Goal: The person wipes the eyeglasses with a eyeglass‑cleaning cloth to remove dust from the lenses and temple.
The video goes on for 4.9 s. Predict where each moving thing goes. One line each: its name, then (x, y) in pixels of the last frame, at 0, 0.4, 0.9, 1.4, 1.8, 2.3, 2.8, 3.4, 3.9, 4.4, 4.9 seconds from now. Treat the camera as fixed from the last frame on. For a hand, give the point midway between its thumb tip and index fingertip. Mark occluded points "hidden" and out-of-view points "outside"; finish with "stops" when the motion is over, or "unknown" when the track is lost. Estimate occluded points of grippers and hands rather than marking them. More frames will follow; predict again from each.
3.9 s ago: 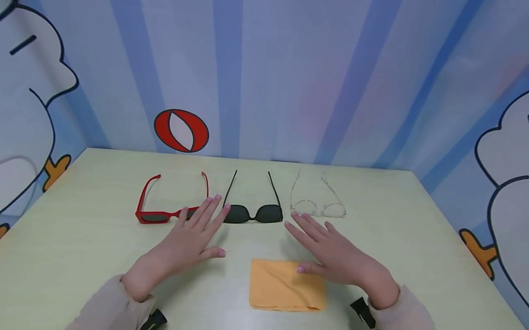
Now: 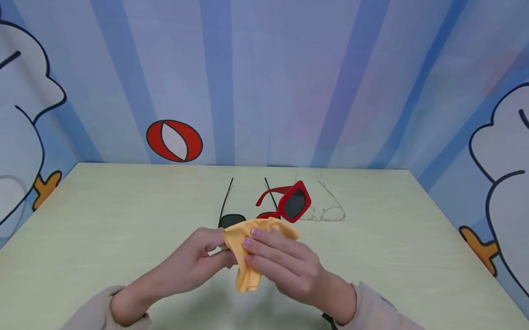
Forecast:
red sunglasses: (276, 214) (275, 217) (270, 222) (274, 219) (272, 217) (274, 220) (267, 214) (266, 219) (271, 224) (268, 217) (273, 225)
orange cleaning cloth: (255, 247) (251, 258) (255, 260) (256, 248) (246, 251) (248, 253) (258, 241) (247, 263) (242, 261) (261, 243) (250, 267)
left hand: (248, 246) (244, 250) (239, 256) (243, 256) (245, 250) (246, 251) (246, 249) (240, 252) (245, 257) (243, 252) (246, 256)
right hand: (246, 255) (249, 264) (257, 258) (255, 250) (246, 252) (247, 253) (257, 238) (250, 259) (245, 258) (262, 245) (252, 266)

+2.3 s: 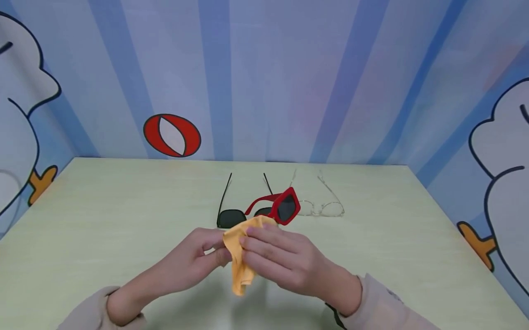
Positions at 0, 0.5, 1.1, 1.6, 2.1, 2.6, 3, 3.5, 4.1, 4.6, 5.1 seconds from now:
orange cleaning cloth: (246, 249) (256, 237) (245, 259) (240, 257) (259, 239) (248, 264) (255, 246) (258, 247) (294, 218) (276, 228) (289, 222)
right hand: (245, 249) (255, 235) (248, 255) (243, 254) (260, 241) (250, 262) (255, 245) (260, 249) (292, 215) (278, 230) (290, 221)

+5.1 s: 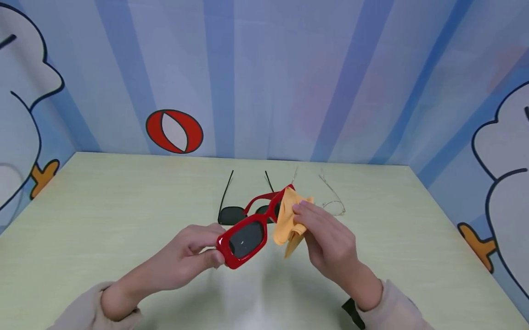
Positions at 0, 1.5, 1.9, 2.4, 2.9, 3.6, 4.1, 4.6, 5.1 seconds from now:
red sunglasses: (269, 215) (269, 216) (270, 218) (268, 216) (274, 221) (281, 218) (278, 215) (274, 257) (259, 273)
orange cleaning cloth: (291, 220) (292, 212) (277, 225) (294, 212) (289, 213) (297, 213) (298, 228) (306, 270) (285, 257)
left hand: (240, 247) (241, 250) (241, 252) (238, 251) (242, 250) (246, 239) (235, 221) (254, 253) (251, 218)
right hand: (292, 219) (292, 213) (279, 227) (293, 214) (283, 220) (295, 219) (294, 212) (283, 250) (276, 239)

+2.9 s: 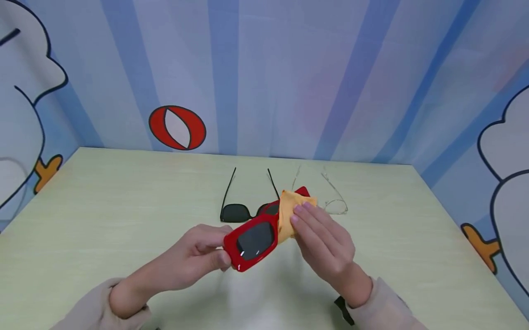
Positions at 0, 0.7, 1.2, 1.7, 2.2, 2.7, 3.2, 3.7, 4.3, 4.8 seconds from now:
red sunglasses: (277, 219) (284, 217) (281, 214) (276, 256) (262, 271) (268, 268) (271, 276) stops
orange cleaning cloth: (293, 212) (300, 212) (301, 227) (308, 269) (287, 255) (257, 259) (248, 261) (256, 268) (255, 272) (247, 264)
left hand: (245, 248) (249, 237) (238, 219) (257, 251) (254, 216) (255, 207) (259, 209) (257, 211) (255, 211) (258, 216)
right hand: (286, 219) (298, 217) (297, 210) (285, 248) (278, 237) (263, 246) (258, 243) (259, 254) (257, 257) (255, 250)

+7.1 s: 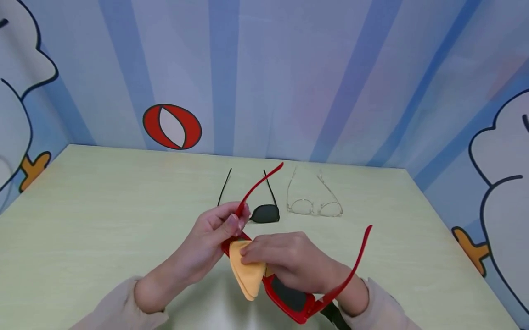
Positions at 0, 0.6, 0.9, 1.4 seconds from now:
red sunglasses: (262, 277) (259, 269) (251, 261) (249, 260)
orange cleaning cloth: (247, 268) (256, 275) (274, 268) (279, 282)
left hand: (249, 212) (248, 208) (241, 199) (234, 194)
right hand: (254, 249) (258, 256) (274, 248) (279, 263)

